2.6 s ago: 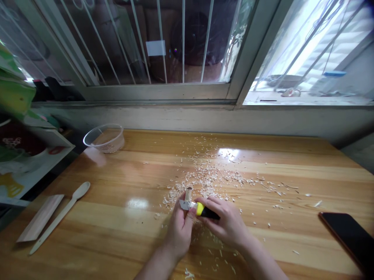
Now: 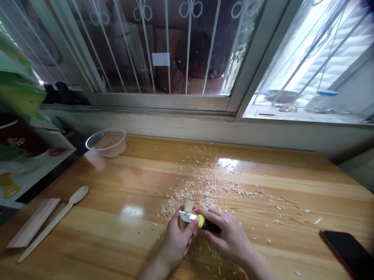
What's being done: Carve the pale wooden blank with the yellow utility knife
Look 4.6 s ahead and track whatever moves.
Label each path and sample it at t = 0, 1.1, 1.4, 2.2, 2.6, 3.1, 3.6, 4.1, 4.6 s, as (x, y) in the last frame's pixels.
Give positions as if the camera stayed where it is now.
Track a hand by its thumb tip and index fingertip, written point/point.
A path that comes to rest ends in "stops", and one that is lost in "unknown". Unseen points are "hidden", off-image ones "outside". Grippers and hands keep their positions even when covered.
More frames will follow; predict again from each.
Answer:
pale wooden blank: (187, 210) (194, 230) (193, 247) (180, 200) (179, 200) (185, 204) (186, 206) (187, 206) hidden
yellow and black utility knife: (202, 222) (216, 213) (212, 227) (201, 225) (210, 210) (201, 225) (201, 225) (202, 228) (201, 225)
left hand: (200, 217)/(195, 212) (193, 213)/(195, 239) (200, 227)/(202, 250) (177, 199)/(181, 206) (181, 204)/(182, 208) (198, 225)/(186, 201) (196, 226)/(183, 197) (195, 230)/(181, 197) unknown
right hand: (202, 230)/(194, 212) (209, 219)/(201, 210) (206, 238)/(206, 236) (202, 230)/(200, 230) (204, 216)/(207, 211) (196, 233)/(201, 228) (197, 231)/(202, 227) (197, 235)/(201, 231) (197, 232)/(202, 224)

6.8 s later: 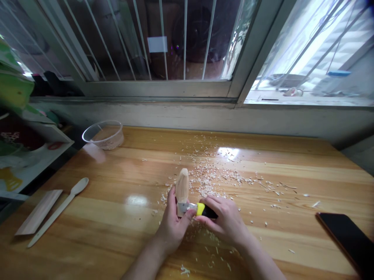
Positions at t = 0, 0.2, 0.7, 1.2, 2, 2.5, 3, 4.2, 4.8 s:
pale wooden blank: (182, 191) (181, 191) (182, 190) (186, 194) (184, 193) (183, 193) (182, 194) (185, 194) (190, 200)
yellow and black utility knife: (200, 209) (200, 209) (199, 208) (199, 212) (199, 213) (200, 214) (203, 203) (215, 192) (209, 198)
right hand: (194, 216)/(200, 209) (194, 216)/(200, 209) (194, 214)/(201, 207) (194, 221)/(198, 213) (193, 222)/(199, 212) (194, 223)/(198, 213) (197, 211)/(203, 203) (210, 195)/(214, 190) (204, 202)/(207, 201)

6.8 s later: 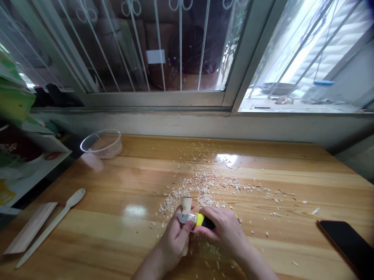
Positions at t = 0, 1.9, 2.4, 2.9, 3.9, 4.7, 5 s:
pale wooden blank: (186, 213) (184, 208) (185, 208) (186, 208) (186, 209) (185, 211) (187, 237)
yellow and black utility knife: (200, 220) (200, 218) (201, 218) (200, 217) (200, 218) (202, 217) (211, 206)
left hand: (192, 218)/(194, 211) (189, 217)/(189, 205) (190, 217)/(189, 203) (188, 216)/(187, 201) (192, 217)/(192, 202) (194, 217)/(191, 204) (192, 214)/(203, 228)
right hand: (195, 231)/(202, 221) (195, 227)/(204, 220) (195, 225)/(203, 218) (194, 225)/(203, 218) (195, 223)/(202, 220) (197, 222)/(202, 219) (203, 212)/(208, 211)

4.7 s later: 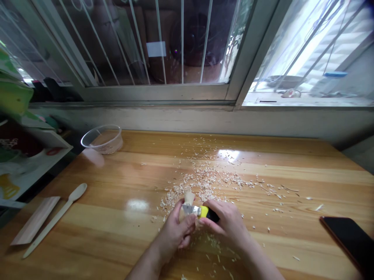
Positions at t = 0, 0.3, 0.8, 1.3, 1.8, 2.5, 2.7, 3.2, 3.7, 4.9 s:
pale wooden blank: (187, 206) (188, 232) (199, 199) (186, 201) (183, 200) (185, 195) (187, 195) (188, 199) (187, 199) (182, 196)
yellow and black utility knife: (203, 212) (213, 202) (224, 198) (208, 208) (203, 201) (204, 206) (203, 214) (202, 218) (204, 218) (205, 214)
left hand: (196, 212)/(193, 200) (194, 210)/(205, 223) (178, 193)/(193, 200) (187, 198)/(189, 201) (184, 197)/(185, 198) (195, 209)/(184, 191) (194, 211)/(182, 191) (195, 218)/(184, 193) (196, 219)/(184, 193) (194, 214)/(179, 192)
right hand: (198, 217)/(203, 214) (205, 207)/(210, 207) (211, 201)/(215, 204) (200, 213)/(207, 217) (198, 206)/(205, 205) (201, 212)/(204, 204) (198, 219)/(205, 215) (198, 229)/(204, 217) (200, 231)/(204, 215) (200, 222)/(206, 212)

